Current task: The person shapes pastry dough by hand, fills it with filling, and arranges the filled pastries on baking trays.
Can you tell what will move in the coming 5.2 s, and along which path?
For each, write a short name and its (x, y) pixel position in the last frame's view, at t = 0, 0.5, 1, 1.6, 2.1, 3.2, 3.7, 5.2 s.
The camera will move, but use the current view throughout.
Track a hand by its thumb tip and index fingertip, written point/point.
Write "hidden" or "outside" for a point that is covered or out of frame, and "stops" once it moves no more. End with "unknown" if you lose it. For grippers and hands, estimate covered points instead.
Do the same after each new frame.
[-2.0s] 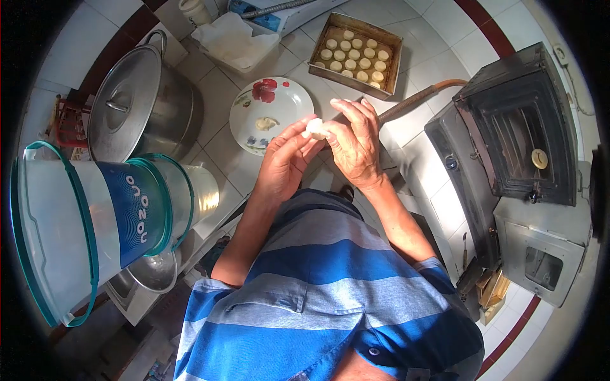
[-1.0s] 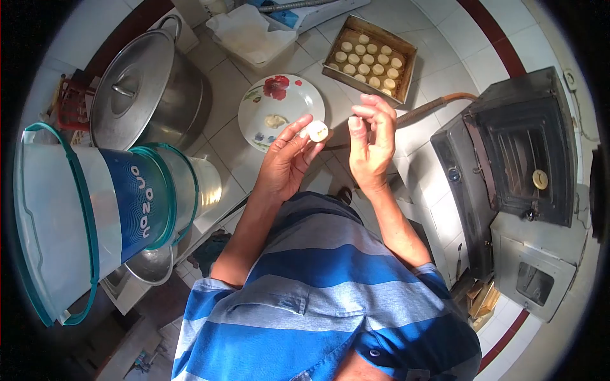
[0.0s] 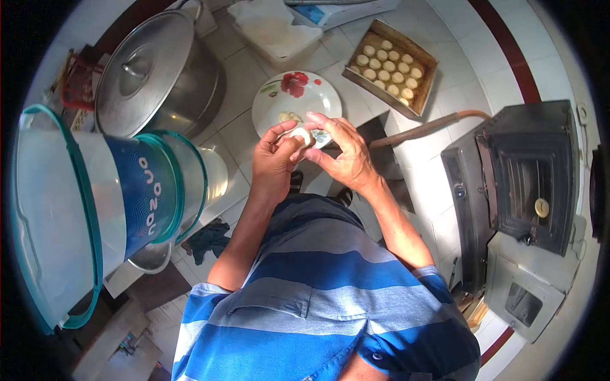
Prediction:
round pale dough pastry: (301, 138) (329, 133) (336, 133) (341, 140) (341, 137) (342, 141) (345, 142) (348, 152)
left hand: (295, 136)/(295, 128) (318, 133)/(324, 121) (326, 134)/(329, 123) (329, 131)/(331, 125) (326, 133)/(334, 125) (327, 136)/(334, 128) (328, 136)/(338, 129) (333, 143)/(340, 139)
right hand: (309, 151)/(311, 116) (347, 134)/(351, 108) (343, 132)/(343, 106) (344, 153)/(348, 112) (346, 138)/(353, 107) (350, 146)/(359, 115) (353, 161)/(356, 147) (350, 169)/(359, 137)

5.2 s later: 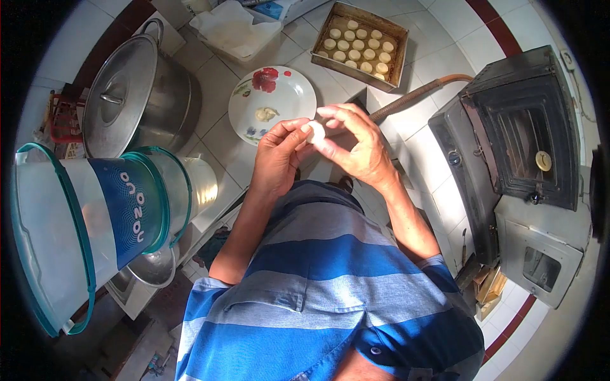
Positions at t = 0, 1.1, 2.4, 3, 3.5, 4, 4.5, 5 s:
round pale dough pastry: (315, 132) (315, 132) (327, 112) (351, 71) (340, 16) (339, 20) (335, 18) (329, 101)
square metal baking tray of pale pastries: (359, 47) (359, 47) (359, 47) (359, 47) (359, 47) (361, 46) (362, 45) (359, 140)
left hand: (300, 127)/(307, 121) (300, 127)/(309, 121) (317, 116)/(322, 105) (294, 98)/(300, 99) (265, 107)/(268, 105) (269, 100)/(273, 99) (263, 121)/(269, 116) (312, 162)/(313, 148)
right hand: (319, 148)/(321, 114) (329, 149)/(329, 134) (332, 132)/(338, 104) (344, 79)/(351, 63) (340, 19)/(341, 11) (397, 65)/(415, 56) (404, 78)/(422, 65) (402, 183)/(424, 170)

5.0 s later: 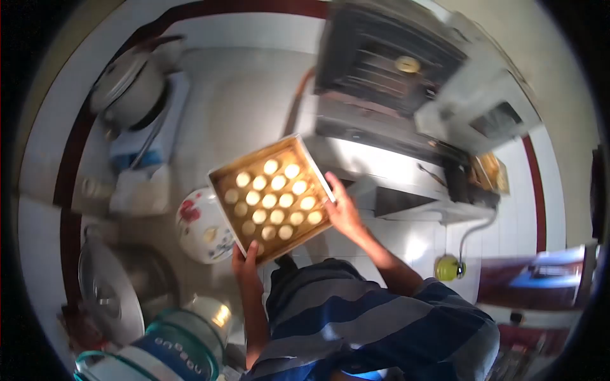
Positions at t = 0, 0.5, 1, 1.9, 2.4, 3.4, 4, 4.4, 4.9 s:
round pale dough pastry: (232, 196) (393, 225) (479, 229) (522, 190) (513, 168) (522, 172) hidden hidden hidden
square metal baking tray of pale pastries: (273, 200) (401, 239) (469, 245) (514, 204) (507, 180) stops
golden greased square baking tray: (488, 171) (488, 171) (488, 171) (488, 171) (488, 171) (498, 179) (459, 222) (396, 245) (271, 159)
left hand: (255, 244)/(251, 233) (385, 267)/(375, 254) (462, 254)/(456, 247) (497, 207)/(491, 204) (502, 205)/(494, 202) (498, 197)/(494, 197) (460, 262)/(458, 255) (416, 279)/(408, 274) (329, 278)/(323, 276)
right hand: (326, 197)/(331, 173) (433, 258)/(442, 245) (482, 271)/(489, 264) (520, 225)/(524, 222) (515, 198)/(520, 195) (516, 205)/(516, 201) (490, 209)/(476, 207) (432, 251)/(422, 232) (319, 168)/(319, 145)

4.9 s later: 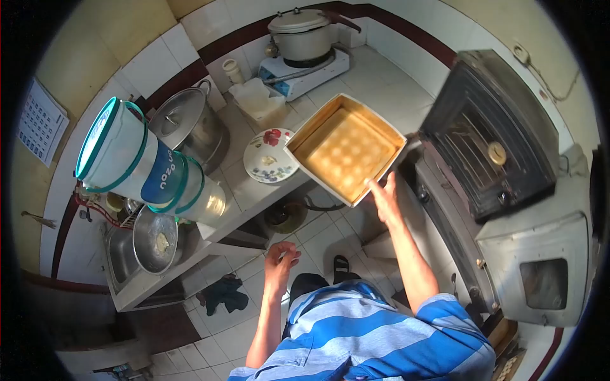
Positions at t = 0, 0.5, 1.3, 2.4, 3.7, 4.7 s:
golden greased square baking tray: (346, 149) (353, 108) (346, 112) stops
white paper towel: (258, 100) (258, 100) (258, 100) (255, 97) (241, 155) (248, 158)
left hand: (292, 249)/(291, 247) (246, 212)/(247, 211) (255, 116)/(255, 107) (253, 104)/(253, 104) (238, 143)/(245, 144) (239, 156)/(246, 157)
right hand: (368, 179)/(389, 172) (360, 123)/(383, 124) (363, 120)/(372, 112) (323, 115)/(323, 106) (276, 86)/(273, 82) (270, 114)/(269, 110)

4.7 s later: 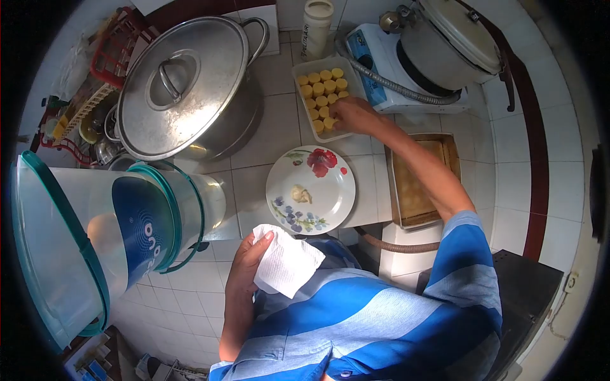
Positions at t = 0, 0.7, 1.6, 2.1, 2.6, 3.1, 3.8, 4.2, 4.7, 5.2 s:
white paper towel: (285, 261) (283, 261) (282, 267) (282, 271) (290, 270) (300, 263) (291, 265) (290, 262) (289, 261) (300, 257)
round yellow filling piece: hidden hidden (334, 118) (335, 113) (337, 108) (411, 158) (408, 167) stops
round yellow filling piece: hidden hidden hidden hidden hidden hidden hidden hidden (337, 111) (414, 148)
right hand: (338, 126)/(339, 117) (337, 127)/(330, 118) (345, 124)/(339, 113) (345, 124)/(330, 119) (350, 122)/(339, 113) (411, 164)/(411, 149) (351, 117)/(344, 115) (353, 119)/(346, 117) (349, 119)/(345, 117) (411, 151)/(416, 144)

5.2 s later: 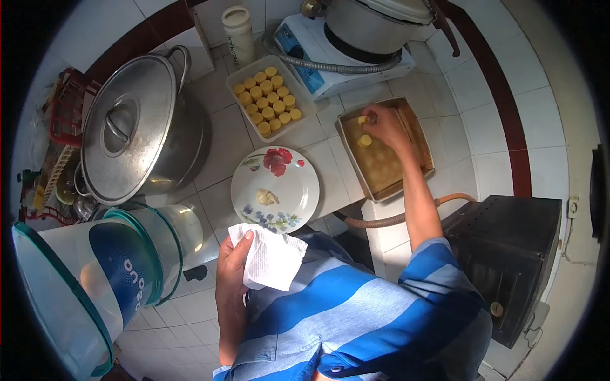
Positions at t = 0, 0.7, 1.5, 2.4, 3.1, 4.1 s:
white paper towel: (271, 257) (265, 265) (262, 264) (262, 267) (270, 258) (259, 264)
left hand: (248, 235)/(257, 228) (241, 243)/(252, 240) (237, 244)/(247, 239) (238, 246)/(247, 242) (248, 235)/(260, 232) (235, 244)/(244, 240)
right hand: (362, 124)/(365, 116) (272, 125)/(265, 120) (272, 123)/(275, 121) (270, 131)/(272, 121) (375, 137)/(385, 134) (285, 122)/(271, 124)

